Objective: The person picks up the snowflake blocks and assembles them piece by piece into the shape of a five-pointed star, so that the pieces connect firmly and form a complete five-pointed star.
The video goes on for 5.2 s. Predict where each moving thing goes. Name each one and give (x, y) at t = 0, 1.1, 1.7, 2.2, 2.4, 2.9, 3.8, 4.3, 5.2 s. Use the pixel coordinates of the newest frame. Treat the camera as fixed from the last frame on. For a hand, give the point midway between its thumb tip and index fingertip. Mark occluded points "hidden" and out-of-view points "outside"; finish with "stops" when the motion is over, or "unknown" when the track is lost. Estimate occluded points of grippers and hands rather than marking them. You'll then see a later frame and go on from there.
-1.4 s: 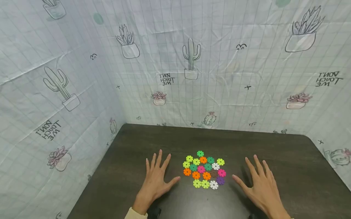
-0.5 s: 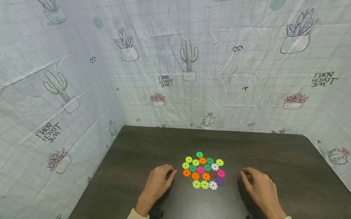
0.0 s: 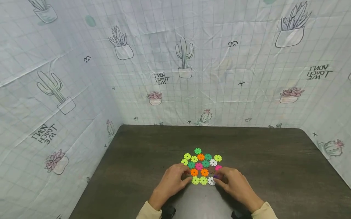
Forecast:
lime snowflake block: (196, 181) (194, 180) (193, 167) (196, 166) (196, 167) (195, 168) (196, 171) (194, 168) (190, 164)
white snowflake block: (211, 181) (213, 181) (209, 172) (205, 164) (204, 165) (202, 167) (202, 170) (201, 173) (196, 166)
left hand: (197, 177) (205, 180) (200, 168) (202, 167) (202, 167) (203, 168) (202, 170) (203, 173) (198, 164)
right hand: (220, 178) (216, 181) (213, 169) (211, 162) (210, 163) (209, 164) (207, 168) (206, 170) (220, 168)

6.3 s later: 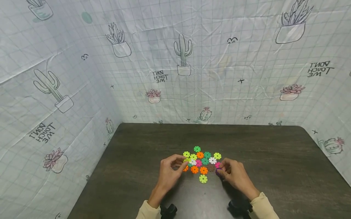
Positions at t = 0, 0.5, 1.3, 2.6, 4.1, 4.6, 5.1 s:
lime snowflake block: (188, 161) (192, 164) (195, 168) (196, 170) (186, 178) stops
white snowflake block: (193, 162) (197, 165) (198, 167) (199, 169) (191, 181) stops
purple snowflake block: (218, 173) (207, 166) (200, 169) (201, 171) (191, 178) (190, 177) (189, 175)
left hand: (194, 160) (198, 164) (201, 168) (200, 170) (193, 174) (191, 175) (187, 167)
right hand: (223, 170) (213, 164) (207, 166) (206, 168) (223, 160) (223, 164) (225, 165)

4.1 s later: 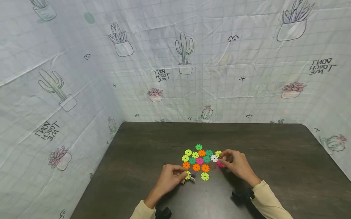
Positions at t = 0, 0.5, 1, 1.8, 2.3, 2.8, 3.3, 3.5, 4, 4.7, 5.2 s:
pink snowflake block: (220, 164) (220, 163) (222, 163) (224, 161) (220, 160) (213, 159) (202, 160) (202, 161) (202, 162) (202, 166) (203, 166)
orange snowflake block: (186, 165) (186, 165) (186, 165) (185, 167) (183, 165) (186, 159) (193, 159) (194, 159) (195, 161) (196, 165) (197, 166)
left hand: (194, 171) (193, 173) (189, 165) (192, 166) (190, 163) (194, 158) (200, 159) (201, 160) (202, 161) (202, 163) (204, 165)
right hand: (224, 158) (225, 162) (227, 163) (227, 163) (223, 161) (218, 160) (211, 161) (210, 160) (209, 162) (208, 165) (210, 167)

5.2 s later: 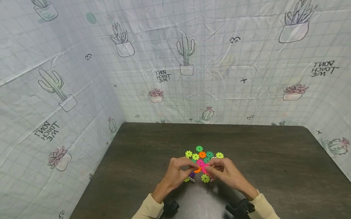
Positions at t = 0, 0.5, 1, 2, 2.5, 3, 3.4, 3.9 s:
pink snowflake block: (204, 168) (203, 165) (192, 155) (195, 158) (200, 161) (200, 162) (200, 163) (200, 165)
orange snowflake block: (198, 168) (197, 163) (187, 153) (189, 157) (194, 160) (196, 163) (197, 164) hidden
lime snowflake block: (205, 178) (205, 178) (205, 178) (211, 170) (208, 161) (203, 163) (205, 164) (204, 166)
left hand: (204, 167) (204, 163) (194, 151) (196, 158) (200, 161) (203, 163) (204, 164) (204, 166)
right hand: (211, 169) (212, 167) (211, 178) (217, 167) (215, 159) (211, 161) (211, 162) (211, 165)

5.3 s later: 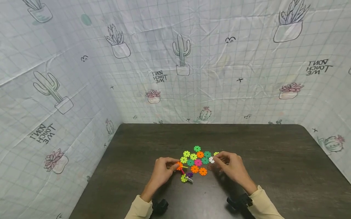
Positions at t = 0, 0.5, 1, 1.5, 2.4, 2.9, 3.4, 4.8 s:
brown snowflake block: (211, 167) (211, 167) (211, 167) (211, 167) (212, 167) (213, 167) (211, 161) (201, 162)
lime snowflake block: (184, 160) (184, 160) (184, 160) (184, 160) (179, 159) (178, 160) (182, 158) (194, 163)
left hand: (186, 162) (184, 167) (184, 161) (189, 158) (187, 158) (185, 159) (189, 158) (200, 163)
right hand: (219, 158) (219, 160) (219, 164) (216, 166) (218, 168) (220, 166) (218, 161) (209, 159)

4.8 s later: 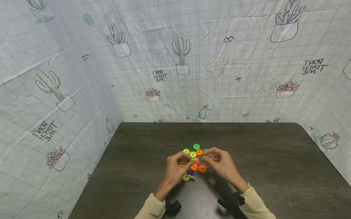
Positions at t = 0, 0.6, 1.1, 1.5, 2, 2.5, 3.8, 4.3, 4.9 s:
brown snowflake block: (201, 159) (200, 160) (199, 162) (198, 162) (193, 157) (192, 157) (196, 161) (197, 162) hidden
lime snowflake block: (194, 160) (195, 160) (194, 164) (193, 163) (188, 156) (188, 155) (192, 161) (194, 161) (194, 163)
orange snowflake block: (202, 168) (202, 168) (202, 168) (202, 168) (202, 168) (203, 169) (203, 160) (200, 161) (199, 161)
left hand: (200, 160) (201, 160) (200, 163) (199, 162) (194, 156) (194, 155) (197, 161) (199, 162) (200, 162)
right hand: (208, 156) (207, 157) (206, 161) (203, 161) (207, 162) (207, 168) (209, 158) (207, 158) (206, 158)

